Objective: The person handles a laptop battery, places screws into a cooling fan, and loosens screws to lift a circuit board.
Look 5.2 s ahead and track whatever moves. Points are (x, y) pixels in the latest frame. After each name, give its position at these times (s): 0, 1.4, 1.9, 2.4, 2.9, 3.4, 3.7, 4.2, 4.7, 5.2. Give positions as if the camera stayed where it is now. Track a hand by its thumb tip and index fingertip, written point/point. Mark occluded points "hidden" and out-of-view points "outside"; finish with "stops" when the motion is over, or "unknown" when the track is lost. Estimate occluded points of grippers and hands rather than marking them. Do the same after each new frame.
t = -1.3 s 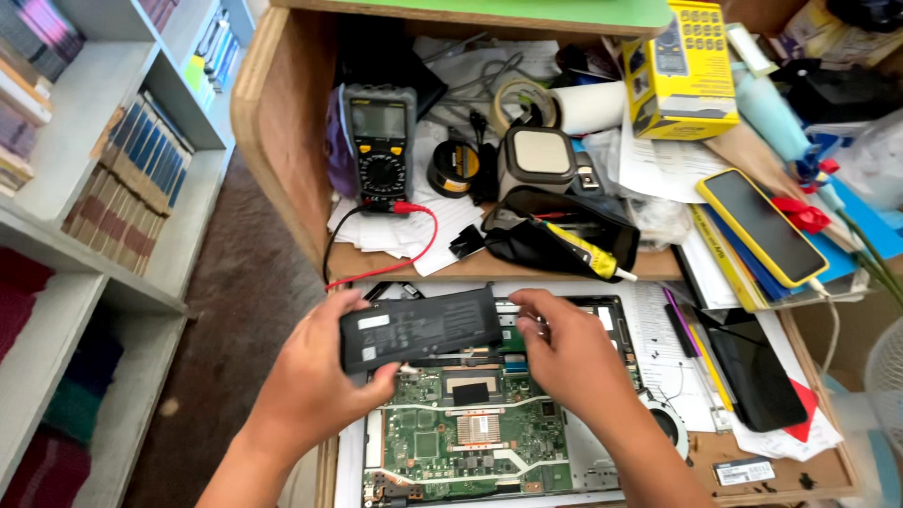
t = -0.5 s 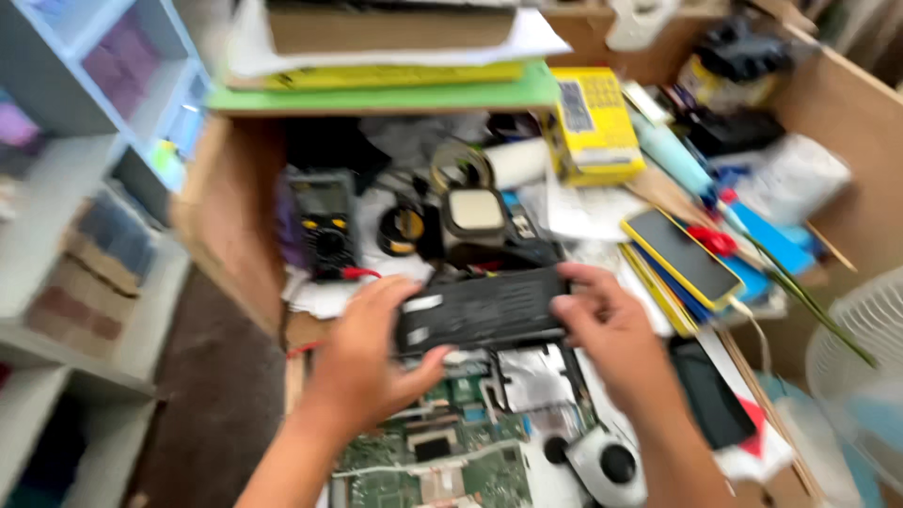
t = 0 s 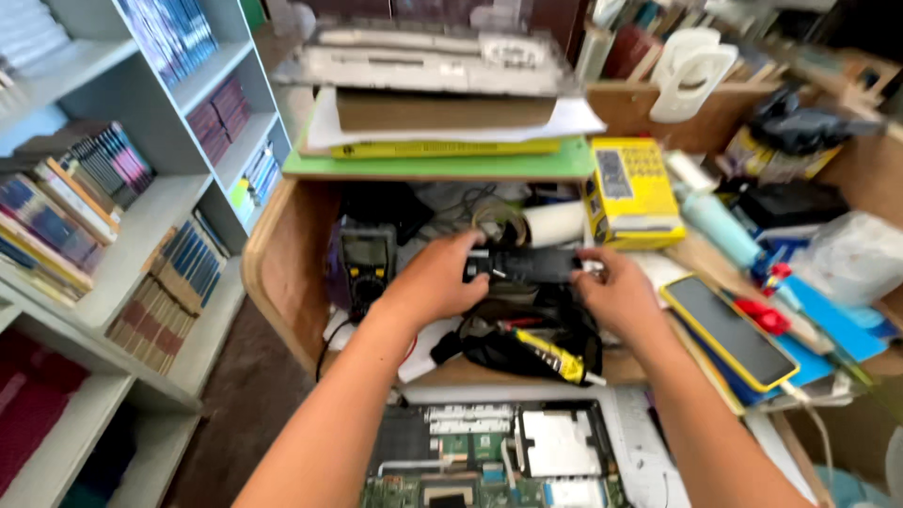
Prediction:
white ribbon cable with blue tip: hidden (398, 468) (405, 471) (406, 471) (386, 474) (362, 476) (363, 481) (361, 486) (364, 479) (361, 466)
left hand: (483, 278)/(484, 244) (356, 494)/(359, 489) (336, 487)/(357, 493) (338, 484)/(359, 490) (337, 450)/(351, 435) (296, 461)/(311, 442) (298, 462)/(309, 443) (305, 464)/(314, 444) (309, 463)/(317, 445) (314, 462)/(322, 443)
right hand: (578, 276)/(578, 259) outside outside outside outside (382, 489)/(380, 494) (381, 488)/(385, 491) (381, 488)/(378, 492) (376, 483)/(375, 486) (374, 471)/(389, 474)

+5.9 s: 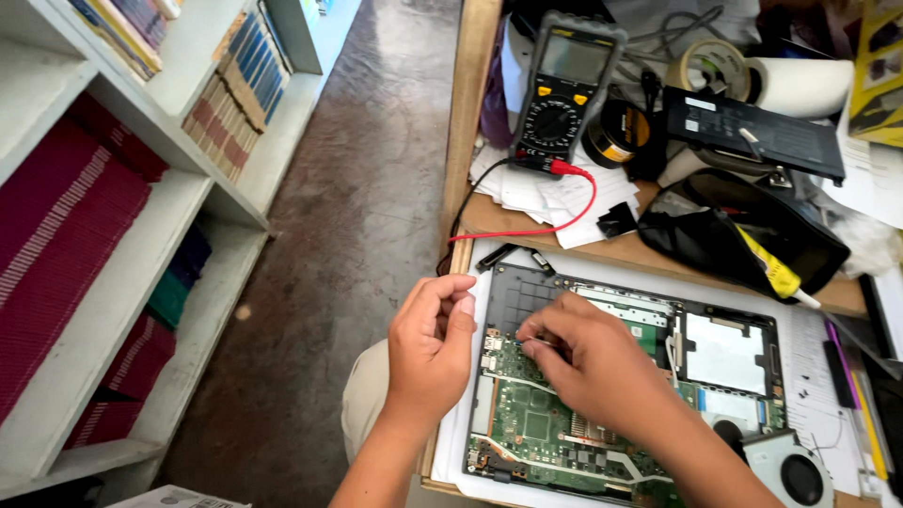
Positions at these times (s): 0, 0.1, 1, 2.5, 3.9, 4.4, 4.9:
white ribbon cable with blue tip: (536, 340) (531, 342) (516, 340) (531, 336) stops

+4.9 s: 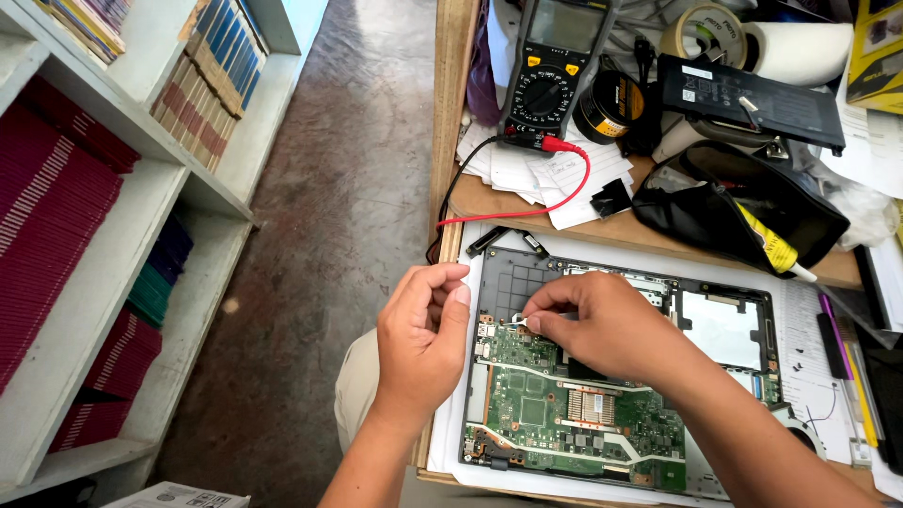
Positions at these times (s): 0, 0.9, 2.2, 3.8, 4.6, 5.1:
silver laptop cooling fan: (801, 436) (801, 436) (801, 436) (801, 436) (807, 454) (806, 447)
white ribbon cable with blue tip: (523, 320) (520, 316) (562, 316) stops
left hand: (459, 291)/(468, 274) (460, 292)/(469, 273) (445, 361)/(437, 312) (402, 361)/(391, 310) (761, 433)/(897, 449) (740, 413)/(888, 408)
right hand: (530, 321)/(527, 329) (528, 320)/(523, 323) (883, 430)/(873, 410) (902, 443)/(895, 415) (865, 439)/(868, 425) (873, 434)/(866, 421)

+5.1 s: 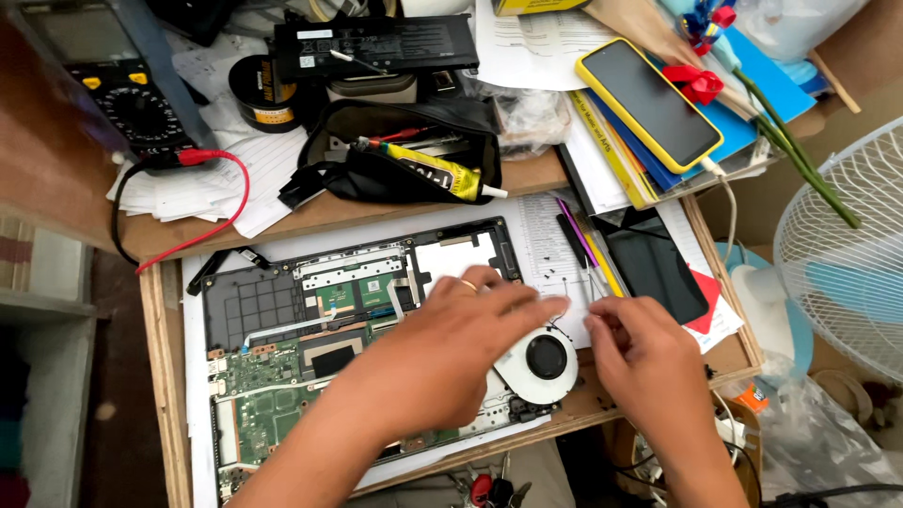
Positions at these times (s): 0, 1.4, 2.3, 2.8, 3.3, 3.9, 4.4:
silver laptop cooling fan: (536, 363) (515, 356) stops
left hand: (446, 363)/(561, 307) (450, 408)/(476, 375) (486, 395)/(509, 318) (492, 397)/(502, 313) stops
right hand: (596, 325)/(592, 314) (603, 307)/(594, 290) (560, 265)/(557, 261) (556, 270)/(555, 267) (575, 325)/(571, 336) (561, 339)/(558, 337) (556, 337)/(552, 338)

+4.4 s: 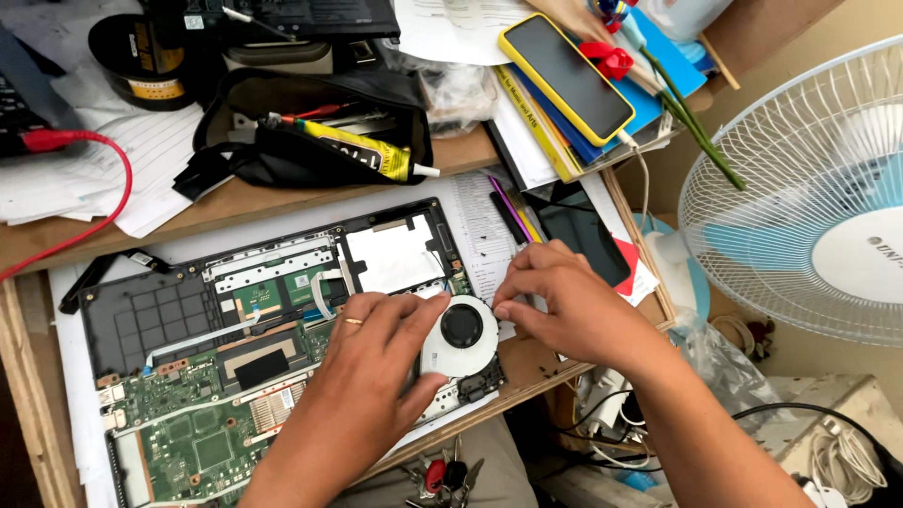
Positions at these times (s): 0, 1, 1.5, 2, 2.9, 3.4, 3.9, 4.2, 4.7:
left hand: (442, 381)/(444, 299) (445, 384)/(445, 299) (438, 383)/(442, 305) (435, 385)/(440, 310) (429, 382)/(442, 308) (432, 381)/(446, 311) (434, 383)/(444, 312) (430, 378)/(444, 318) (424, 414)/(429, 377)
right hand: (500, 313)/(497, 314) (502, 323)/(502, 321) (505, 319)/(509, 324) (514, 317)/(506, 315) (502, 325)/(517, 330) (515, 324)/(518, 316) (505, 320)/(514, 315) (517, 285)/(510, 278) (416, 22)/(416, 29)

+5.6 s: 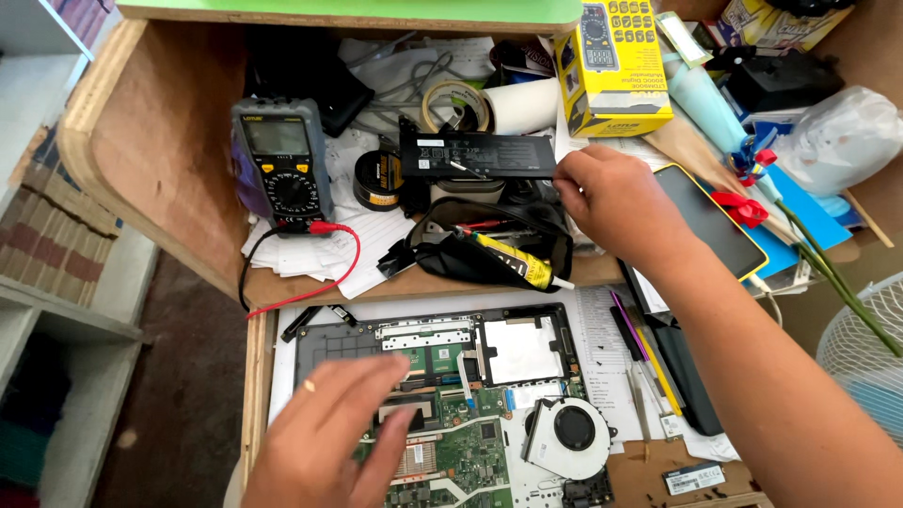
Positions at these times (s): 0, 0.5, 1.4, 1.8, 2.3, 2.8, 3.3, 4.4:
left hand: (410, 409)/(404, 366) (427, 415)/(424, 378) (313, 462)/(310, 428) (321, 451)/(325, 428) (318, 483)/(320, 457) (324, 488)/(322, 458) (310, 484)/(315, 467) (312, 484)/(320, 470)
right hand: (565, 183)/(566, 182) (583, 181)/(574, 173) (607, 347)/(607, 350) (608, 296)/(602, 299) (415, 174)/(421, 170) (420, 177)/(429, 177) (422, 174)/(436, 181) (434, 170)/(433, 172)

